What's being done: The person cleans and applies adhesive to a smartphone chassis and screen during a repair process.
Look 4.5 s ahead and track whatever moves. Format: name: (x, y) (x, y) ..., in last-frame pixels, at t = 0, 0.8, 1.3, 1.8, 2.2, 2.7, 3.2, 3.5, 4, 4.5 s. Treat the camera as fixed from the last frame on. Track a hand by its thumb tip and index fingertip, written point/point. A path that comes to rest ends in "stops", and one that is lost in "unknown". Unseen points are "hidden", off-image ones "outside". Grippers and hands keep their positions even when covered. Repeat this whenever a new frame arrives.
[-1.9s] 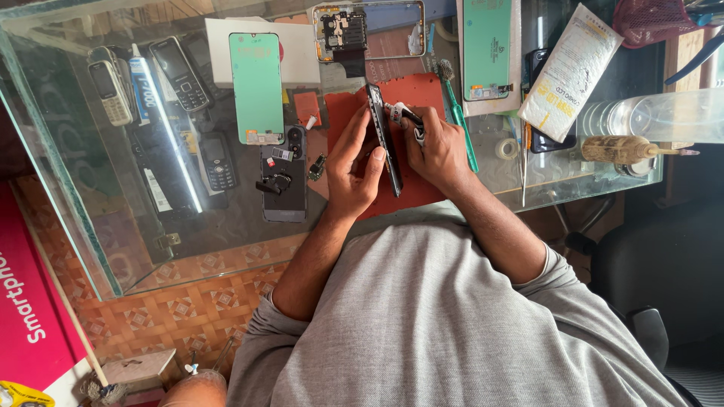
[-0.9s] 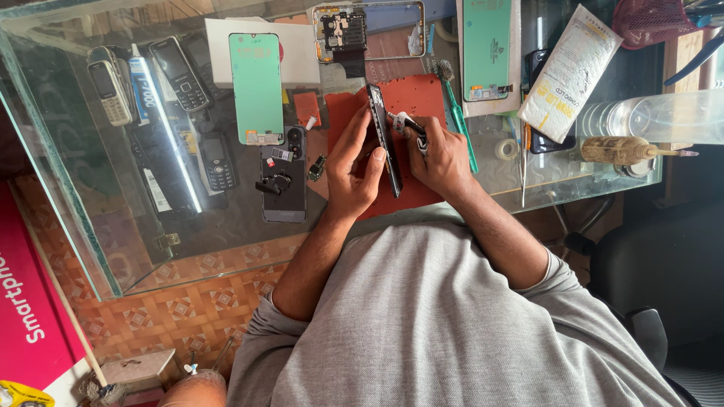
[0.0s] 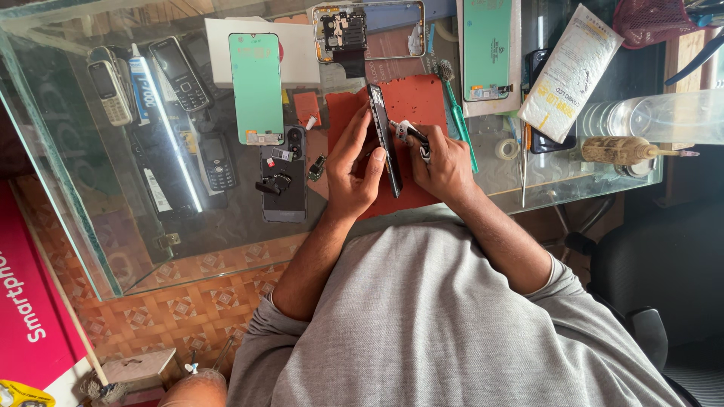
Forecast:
black and white glue tube: (415, 137) (418, 145) (419, 149) (420, 155) (422, 160) (423, 165) (424, 171) (424, 173) (425, 177) (425, 180)
right hand: (414, 138)/(415, 129) (416, 147)/(418, 135) (416, 151)/(418, 141) (419, 157)/(418, 145) (419, 161)/(420, 151) (421, 166)/(421, 157) (421, 171)/(424, 163) (422, 174)/(424, 165) (423, 179)/(426, 170) (425, 183)/(428, 174)

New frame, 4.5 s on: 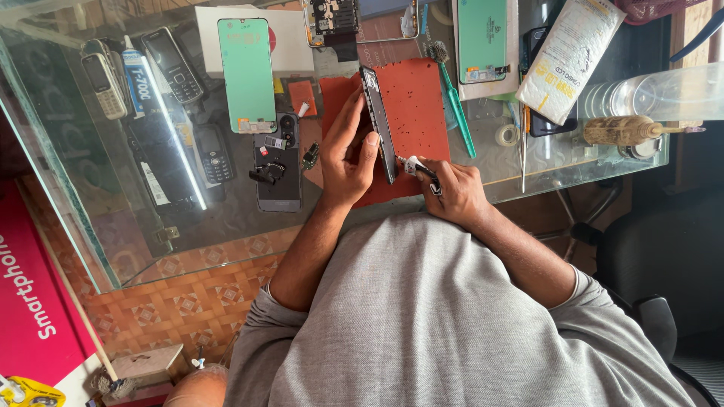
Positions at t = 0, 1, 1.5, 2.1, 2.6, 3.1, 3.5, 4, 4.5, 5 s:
black and white glue tube: (424, 171) (422, 142) (432, 121) (422, 152) (418, 157) (415, 156) (415, 158) (416, 162) stops
left hand: (373, 133)/(360, 94) (330, 141)/(347, 97) (355, 134)/(349, 92) stops
right hand: (424, 174)/(427, 165) (426, 136)/(413, 138) (436, 113)/(419, 116) (418, 150)/(420, 140) (410, 155)/(414, 148) (409, 153)/(412, 147) (410, 156)/(412, 148) (410, 161)/(414, 155) stops

